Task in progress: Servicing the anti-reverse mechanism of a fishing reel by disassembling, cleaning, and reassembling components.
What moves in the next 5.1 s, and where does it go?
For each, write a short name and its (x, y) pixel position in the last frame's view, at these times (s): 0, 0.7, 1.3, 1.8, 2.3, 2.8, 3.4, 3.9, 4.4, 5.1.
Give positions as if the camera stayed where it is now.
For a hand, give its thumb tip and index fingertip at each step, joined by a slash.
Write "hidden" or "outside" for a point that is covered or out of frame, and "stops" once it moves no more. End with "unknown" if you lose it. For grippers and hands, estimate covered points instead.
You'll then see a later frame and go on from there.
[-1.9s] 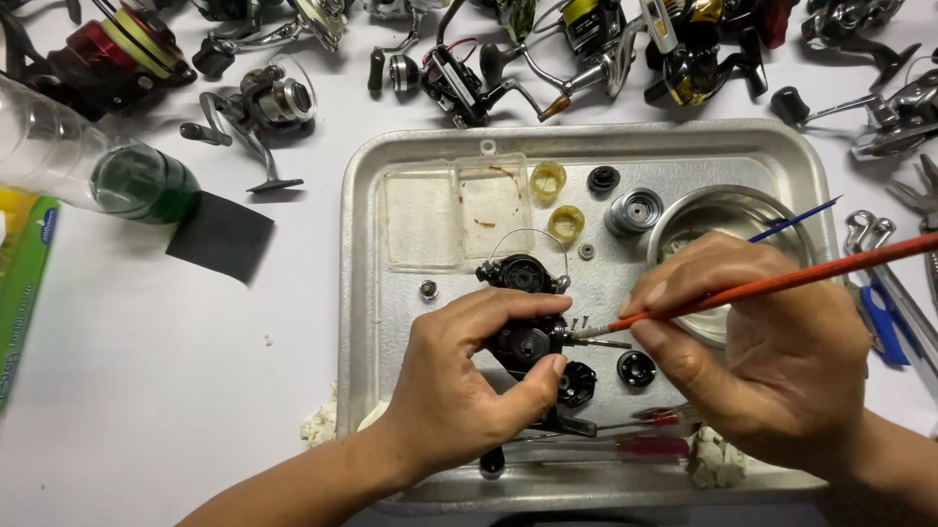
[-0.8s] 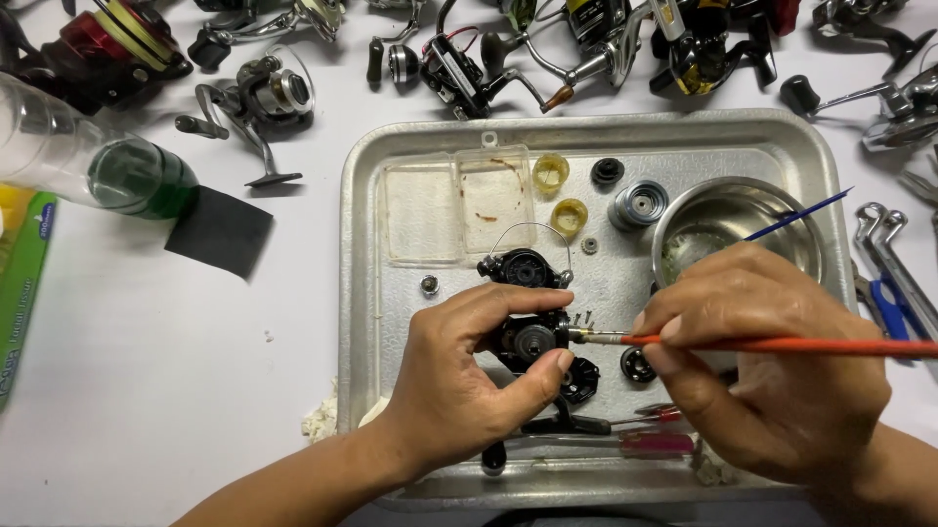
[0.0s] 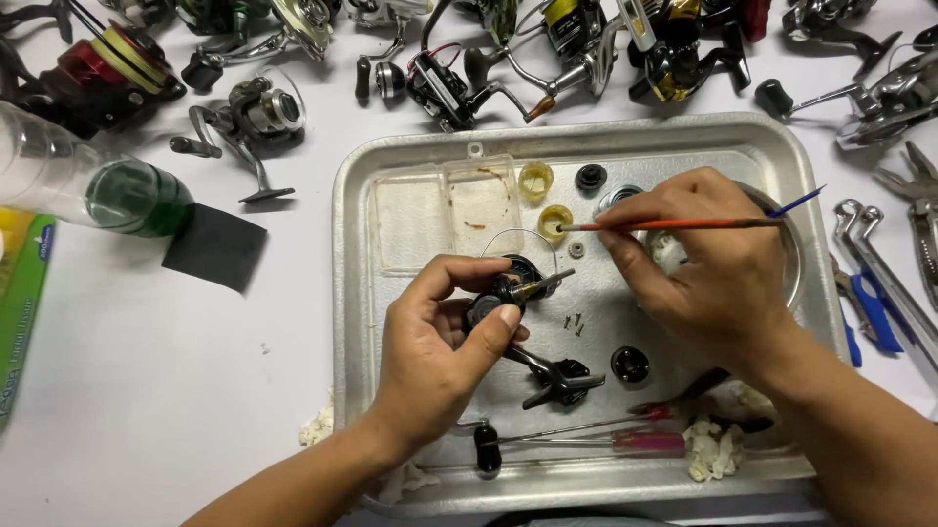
black fishing reel body: (506, 310) (515, 315) (513, 321) (516, 327) (517, 325) (521, 333) (515, 330) (520, 335) (521, 336) (520, 352)
red-handled paintbrush: (671, 224) (722, 348) (709, 365) (708, 374) (711, 365) (720, 333) (719, 359) (720, 404) (714, 414) (743, 337)
left hand: (516, 313)/(509, 273) (506, 306)/(509, 275) (508, 311)/(509, 276) (515, 316)/(512, 278) (513, 315)/(514, 280) (507, 312)/(543, 284) (508, 305)/(549, 285) (510, 308)/(542, 283) (514, 313)/(541, 286) (521, 365)/(551, 321)
right hand: (599, 225)/(603, 218) (669, 335)/(694, 323) (637, 336)/(654, 333) (629, 343)/(650, 344) (641, 340)/(667, 340) (668, 322)/(694, 316) (662, 343)/(695, 335) (637, 360)/(654, 361) (629, 387)/(646, 374) (683, 336)/(698, 328)

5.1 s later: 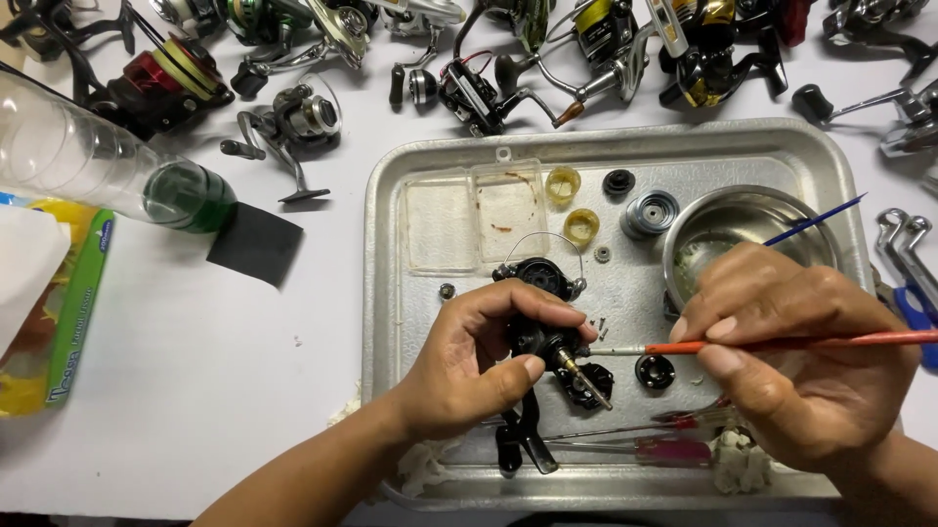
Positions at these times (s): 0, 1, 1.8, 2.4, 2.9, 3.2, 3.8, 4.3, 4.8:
black fishing reel body: (542, 351) (544, 360) (547, 354) (526, 325) (527, 329) (526, 333) (529, 338) (519, 324) (300, 222)
red-handled paintbrush: (769, 344) (767, 342) (771, 309) (807, 358) (755, 397) (753, 396) (763, 368) (773, 354) (719, 81)
left hand: (543, 365)/(574, 322) (552, 372)/(584, 332) (558, 368)/(583, 325) (550, 329)/(548, 284) (557, 339)/(550, 294) (558, 340)/(552, 295) (561, 346)/(556, 298) (547, 331)/(542, 287) (255, 213)/(242, 186)
right hand: (707, 341)/(723, 333) (700, 368)/(720, 353) (701, 330)/(724, 321) (789, 345)/(829, 350) (675, 382)/(698, 378) (655, 376)/(678, 374) (688, 357)/(720, 351) (710, 353)/(739, 343) (654, 124)/(686, 98)

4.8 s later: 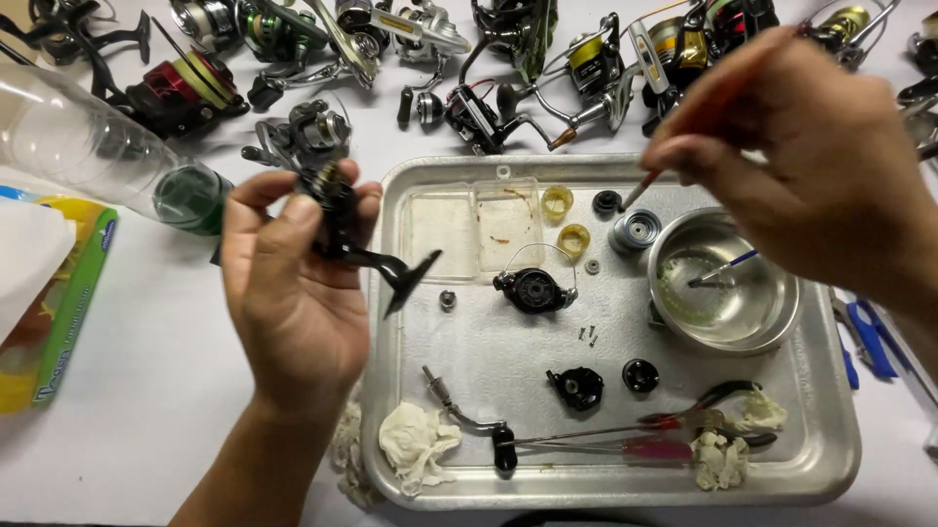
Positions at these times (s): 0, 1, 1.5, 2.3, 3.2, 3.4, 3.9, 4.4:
black fishing reel body: (337, 220) (329, 215) (451, 279) (548, 327) (546, 337) (555, 347) (562, 367) (570, 369)
red-handled paintbrush: (706, 114) (468, 205) (484, 275) stops
round black clutch cover: (639, 376) (639, 376) (639, 376) hidden (681, 336) (671, 339) (662, 351) (669, 352)
left hand: (302, 208)/(286, 186) (287, 197)/(285, 171) (435, 253)/(441, 231) (555, 317)/(567, 283) (564, 349)/(560, 303) (574, 362)/(570, 318) (590, 379)/(578, 330) (591, 380)/(586, 334)
right hand: (650, 148)/(677, 128) (494, 182)/(504, 191) (653, 328)/(647, 317) (634, 383)/(652, 387) (691, 363)/(692, 323) (681, 368)/(686, 328) (671, 381)/(692, 337) (673, 385)/(696, 349)

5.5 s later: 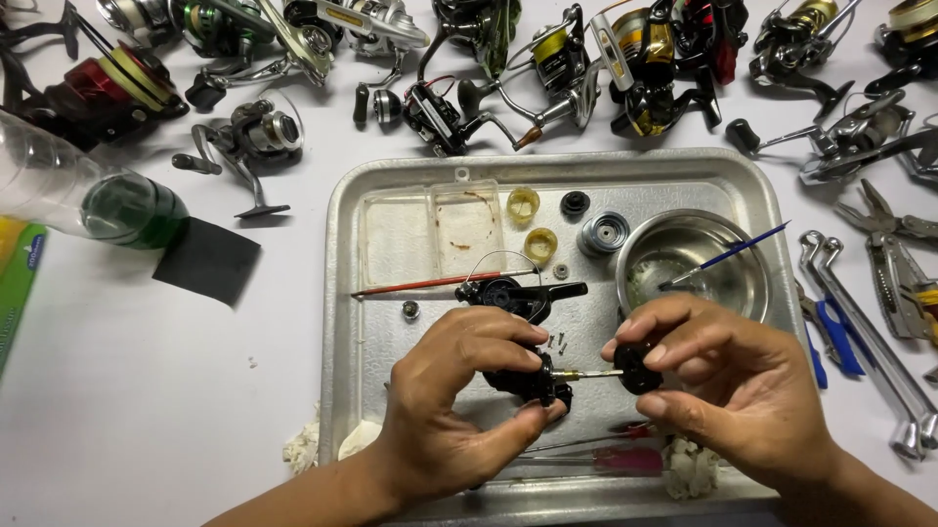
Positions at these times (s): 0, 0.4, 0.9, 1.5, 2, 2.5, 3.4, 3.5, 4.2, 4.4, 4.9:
black fishing reel body: (528, 375) (529, 379) (536, 391) (540, 399) (538, 400) (536, 397) (533, 397) (535, 397) (545, 400) stops
round black clutch cover: (638, 367) (620, 378) (591, 410) (585, 411) (585, 404) (583, 397) (584, 394) (586, 396) (586, 410) (586, 413) (587, 418)
left hand: (563, 401)/(531, 365) (567, 402)/(534, 373) (568, 425)/(554, 407) (572, 423)/(562, 401) (566, 425)/(553, 398) (560, 422)/(553, 397) (561, 418)/(552, 394) (562, 421)/(553, 394) (571, 433)/(560, 404) (572, 434)/(558, 406) (576, 436)/(559, 412)
right hand: (641, 406)/(656, 371) (621, 420)/(646, 366) (596, 450)/(616, 403) (587, 449)/(611, 402) (594, 436)/(612, 396) (599, 421)/(609, 382) (604, 418)/(614, 376) (602, 423)/(616, 381) (601, 439)/(624, 398) (599, 446)/(623, 405) (598, 448)/(627, 407)

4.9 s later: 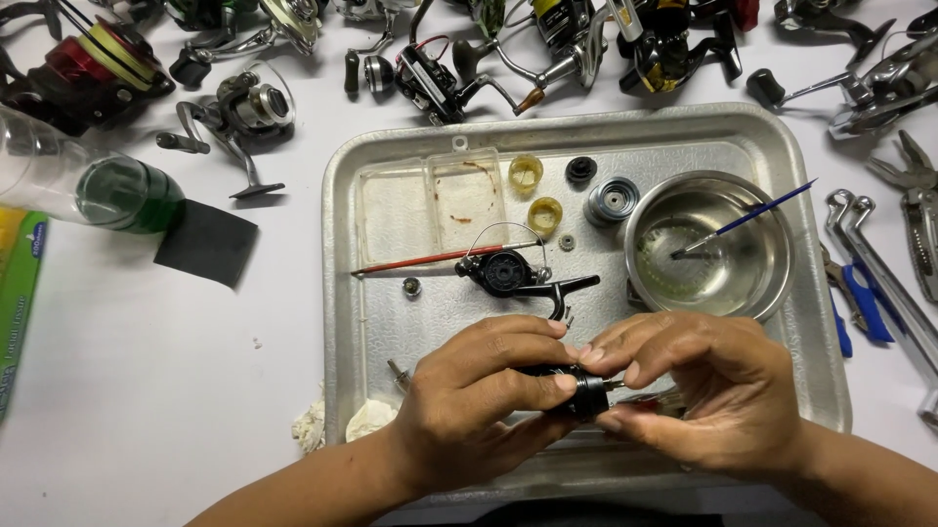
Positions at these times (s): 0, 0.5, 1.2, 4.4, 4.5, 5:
black fishing reel body: (551, 379) (547, 378) (516, 343) (479, 326) stops
round black clutch cover: (591, 394) (588, 388) (550, 351) (513, 330) stops
left hand: (578, 413)/(560, 388) (576, 407)/(562, 386) (555, 374)/(523, 349) (511, 361)/(483, 317) (509, 360)/(482, 319) (518, 362)/(493, 325)
right hand: (603, 424)/(633, 382) (596, 417)/(628, 385) (654, 368)/(650, 329) unknown

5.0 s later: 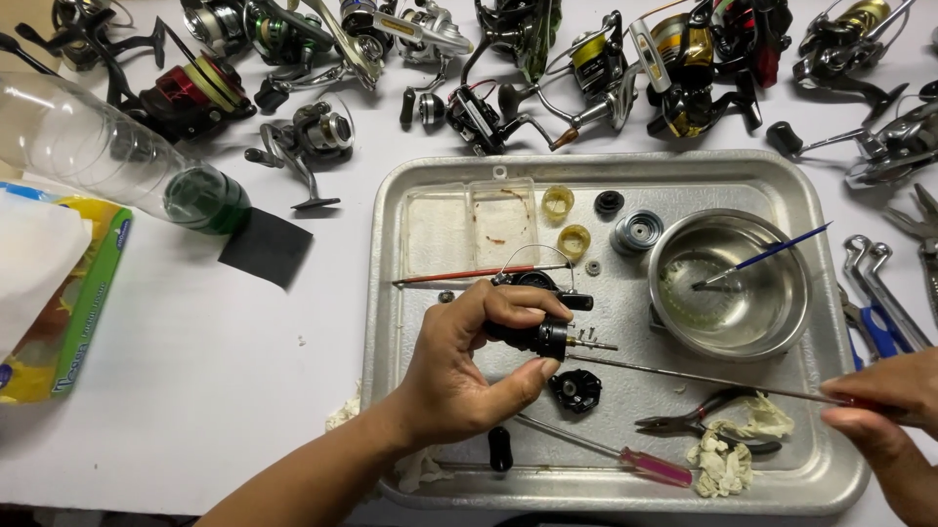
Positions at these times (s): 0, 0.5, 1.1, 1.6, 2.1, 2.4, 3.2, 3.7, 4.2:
long red-handled screwdriver: (765, 391) (770, 364) (769, 366) (769, 366) (774, 367) (775, 366) (775, 366) (775, 367) (771, 355)
right hand: (834, 416)/(829, 393) (861, 382)/(855, 361) (858, 384)/(849, 360) (849, 388)/(860, 359) (851, 384)/(847, 357) (844, 384)/(840, 360) (842, 384)/(816, 364) (837, 384)/(814, 366) (848, 368)/(834, 350)

